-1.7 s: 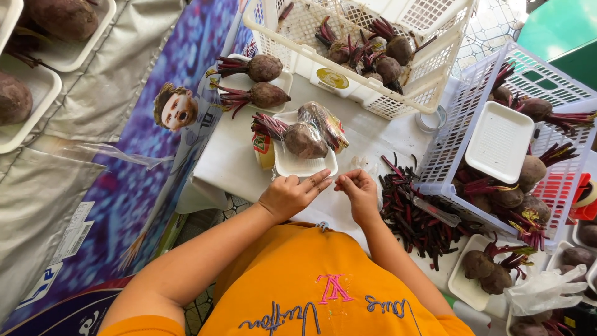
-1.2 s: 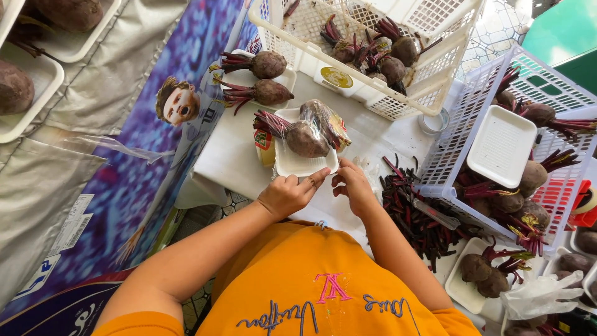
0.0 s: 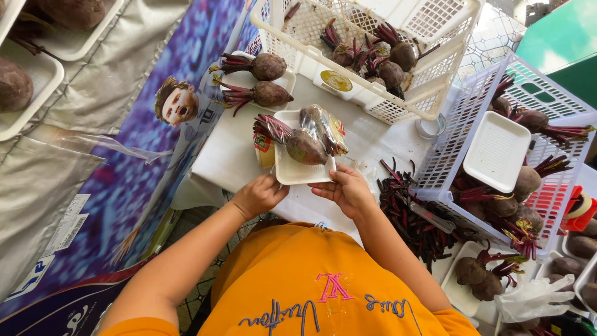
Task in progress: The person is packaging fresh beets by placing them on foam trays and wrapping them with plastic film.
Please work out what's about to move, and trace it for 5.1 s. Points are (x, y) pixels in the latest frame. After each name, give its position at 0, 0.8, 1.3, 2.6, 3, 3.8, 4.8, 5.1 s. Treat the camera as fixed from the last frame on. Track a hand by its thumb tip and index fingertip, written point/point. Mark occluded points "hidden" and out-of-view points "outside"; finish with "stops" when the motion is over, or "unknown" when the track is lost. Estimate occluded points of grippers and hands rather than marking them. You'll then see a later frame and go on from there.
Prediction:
foam tray with two beets in plastic film: (303, 147) (305, 153) (306, 157) (306, 158) (306, 155) (308, 155) (307, 159) (307, 160)
left hand: (287, 188)/(288, 187) (291, 186)/(295, 186) (282, 199)/(286, 202) (312, 161)/(295, 167) (321, 155)/(294, 165) (326, 162)/(294, 169) (295, 152)/(280, 156) (291, 159)/(286, 157)
right hand: (331, 172)/(322, 164) (333, 173)/(313, 172) (335, 179)/(317, 169) stops

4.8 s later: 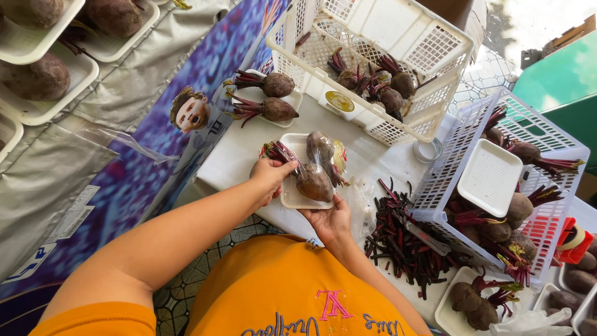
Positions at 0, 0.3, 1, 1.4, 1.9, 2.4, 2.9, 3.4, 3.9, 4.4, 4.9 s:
left hand: (296, 162)/(282, 166) (293, 169)/(288, 167) (278, 150)/(279, 150) (274, 153)/(273, 155) (273, 148)/(272, 152) (276, 143)/(273, 149) (259, 141)/(261, 146) (268, 140)/(272, 144) stops

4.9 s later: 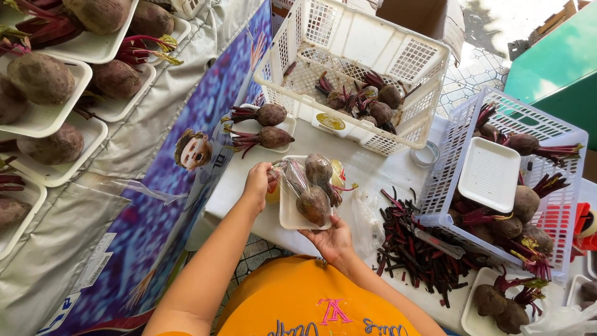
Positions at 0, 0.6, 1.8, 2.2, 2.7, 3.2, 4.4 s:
left hand: (269, 165)/(272, 169) (269, 162)/(273, 164) (280, 161)/(284, 163) (286, 164)/(287, 171) (266, 169)/(268, 172) (260, 171)/(263, 175) (280, 223)/(280, 221)

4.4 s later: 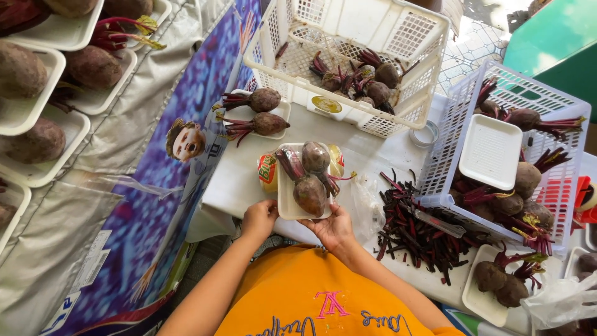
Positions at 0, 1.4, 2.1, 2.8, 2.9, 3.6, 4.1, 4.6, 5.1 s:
foam tray with two beets in plastic film: (304, 180) (307, 194) (315, 198) (318, 170) (318, 171) (322, 169) (308, 152) (305, 149) (301, 147)
yellow roll of plastic film: (269, 172) (269, 172) (269, 172) (269, 172) (269, 172) (302, 205) (307, 216) stops
left hand: (279, 211)/(278, 210) (285, 229)/(294, 211) (288, 232)/(294, 205) (265, 197)/(268, 174) (253, 172)/(258, 160) (298, 163)/(311, 167) (270, 149)/(306, 156) (293, 195)/(300, 165) (291, 191)/(298, 163)
right hand: (331, 203)/(318, 196) (331, 227)/(323, 200) (336, 233)/(334, 198) (335, 204)/(336, 173) (335, 203)/(336, 173) (341, 199)/(342, 168) (330, 173)/(330, 155) (325, 180)/(324, 154) (325, 180)/(321, 156)

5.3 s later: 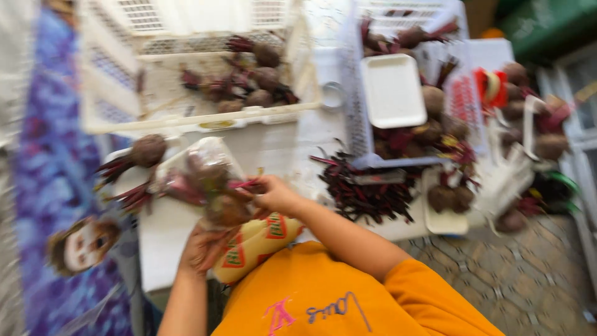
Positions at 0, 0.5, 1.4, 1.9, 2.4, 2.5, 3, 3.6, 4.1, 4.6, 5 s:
foam tray with two beets in plastic film: (207, 184) (195, 186) (198, 195) (206, 194) (209, 193) (211, 193) (208, 193) (206, 195) (205, 194) (211, 191) (208, 195)
small utility knife: (381, 178) (381, 178) (382, 178) (272, 240) (327, 193) (342, 187) (266, 232) (279, 202) (262, 247) (247, 253) (290, 207)
left hand: (226, 235)/(224, 206) (220, 234)/(217, 203) (225, 247)/(219, 214) (231, 240)/(218, 208) (231, 241)/(218, 215) (230, 242)/(218, 214) (229, 240)/(218, 215) (228, 242)/(216, 217) stops
right hand: (242, 197)/(234, 184) (303, 183)/(292, 173) (372, 189)/(361, 178) (293, 239)/(276, 233) (338, 201)/(324, 189) (351, 191)/(342, 182) (288, 234)/(276, 230) (297, 207)/(286, 205) (276, 243)/(262, 242) (265, 250)/(252, 249) (298, 211)/(284, 207)

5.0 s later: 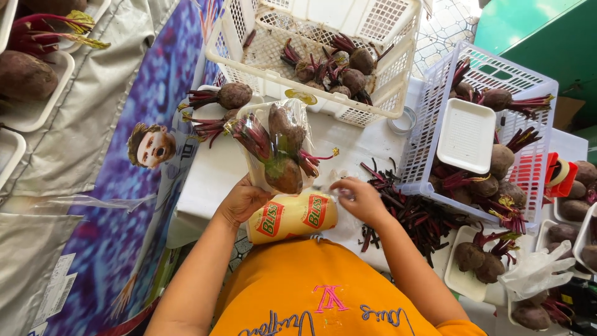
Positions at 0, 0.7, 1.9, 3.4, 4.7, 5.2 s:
foam tray with two beets in plastic film: (276, 147) (275, 146) (269, 142) (260, 133) (271, 145) (272, 148)
small utility knife: (336, 192) (305, 196) (285, 203) (283, 195) (364, 188) (364, 188)
left hand: (271, 196)/(271, 171) (271, 196)/(269, 172) (266, 192)/(264, 165) (259, 187)/(257, 156) (260, 199)/(270, 164) (262, 203)/(270, 170)
right hand: (341, 199)/(330, 190) (314, 205)/(307, 197) (304, 212)/(294, 206) (302, 206)/(285, 196) (298, 187)/(291, 176) (307, 191)/(305, 185)

